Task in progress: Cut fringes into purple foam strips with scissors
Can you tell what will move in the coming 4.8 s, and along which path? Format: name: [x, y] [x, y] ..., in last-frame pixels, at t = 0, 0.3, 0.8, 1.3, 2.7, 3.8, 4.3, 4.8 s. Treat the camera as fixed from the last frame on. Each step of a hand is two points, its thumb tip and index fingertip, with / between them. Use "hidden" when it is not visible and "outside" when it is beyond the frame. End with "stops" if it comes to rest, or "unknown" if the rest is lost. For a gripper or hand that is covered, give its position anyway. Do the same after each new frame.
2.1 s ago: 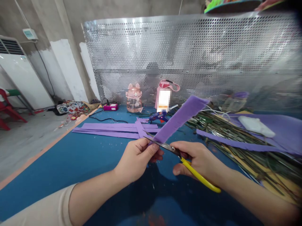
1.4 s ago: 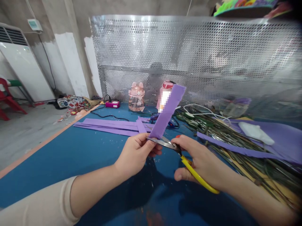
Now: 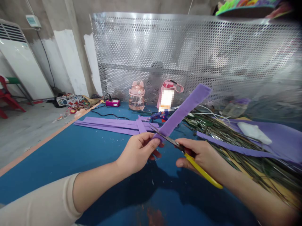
purple foam strip: [173, 122] [171, 123] [167, 121] [174, 119] [166, 119] [176, 117] [165, 117] [175, 116]
right hand: [170, 161]/[176, 154] [170, 161]/[174, 154] [171, 174]/[171, 147] [169, 168]/[172, 152] [170, 170]/[170, 146] [170, 163]/[177, 155] [171, 168]/[172, 145] [171, 168]/[173, 152]

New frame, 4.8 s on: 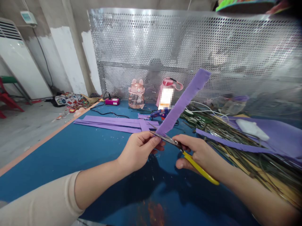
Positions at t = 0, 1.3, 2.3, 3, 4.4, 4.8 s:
yellow-handled scissors: [184, 153] [180, 150] [172, 144] [172, 148] [173, 143] [175, 147]
purple foam strip: [175, 113] [168, 109] [156, 104] [171, 109] [164, 115] [173, 114]
left hand: [161, 137]/[163, 142] [160, 134]/[160, 139] [149, 122]/[149, 129] [154, 128]/[154, 136] [158, 129]/[156, 134] [158, 131]/[157, 137]
right hand: [171, 164]/[173, 149] [169, 163]/[170, 142] [167, 156]/[157, 138] [159, 163]/[158, 139] [162, 161]/[162, 136] [165, 158]/[161, 140]

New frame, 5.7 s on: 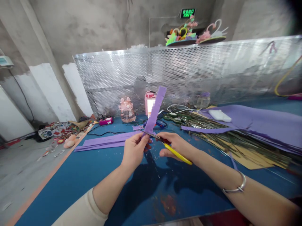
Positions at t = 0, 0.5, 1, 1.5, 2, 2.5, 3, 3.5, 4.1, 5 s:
purple foam strip: [153, 117] [152, 116] [152, 117] [147, 119] [151, 119] [152, 117] [149, 118] [148, 120] [150, 120] [145, 124]
right hand: [158, 155]/[154, 142] [156, 152]/[158, 144] [157, 149]/[160, 143] [158, 158]/[157, 139] [158, 154]/[159, 142] [158, 152]/[159, 142] [160, 154]/[160, 138] [160, 159]/[158, 138] [159, 153]/[161, 142] [161, 158]/[158, 138]

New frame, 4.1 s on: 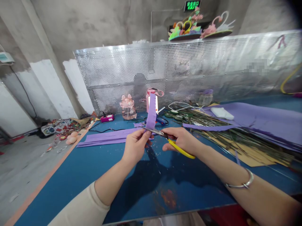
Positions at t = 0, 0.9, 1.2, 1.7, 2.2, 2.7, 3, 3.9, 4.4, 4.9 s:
purple foam strip: [151, 117] [146, 121] [150, 124] [150, 123] [152, 119] [147, 126] [147, 125] [151, 126] [149, 127] [147, 125]

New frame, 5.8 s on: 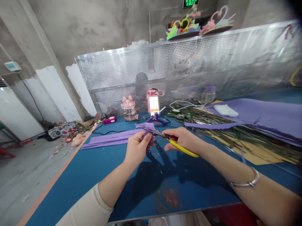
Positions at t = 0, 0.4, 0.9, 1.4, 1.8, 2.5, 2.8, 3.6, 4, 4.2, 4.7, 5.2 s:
right hand: [162, 150]/[161, 141] [162, 146]/[164, 139] [163, 151]/[161, 134] [163, 154]/[161, 135] [164, 153]/[161, 135] [164, 153]/[161, 136] [163, 150]/[161, 138] [163, 149]/[162, 137] [163, 154]/[159, 135] [162, 152]/[159, 136] [163, 150]/[162, 138] [163, 146]/[165, 139]

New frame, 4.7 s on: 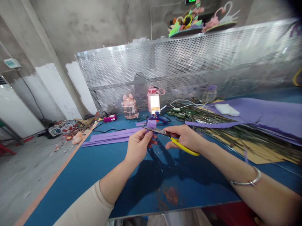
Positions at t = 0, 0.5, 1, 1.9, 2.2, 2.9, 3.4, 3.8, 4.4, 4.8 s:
right hand: [163, 148]/[162, 136] [164, 145]/[166, 137] [170, 140]/[159, 132] [165, 155]/[161, 139] [165, 152]/[164, 142] [164, 147]/[163, 141] [162, 148]/[162, 136] [163, 152]/[160, 135] [163, 153]/[161, 137] [161, 148]/[163, 140]

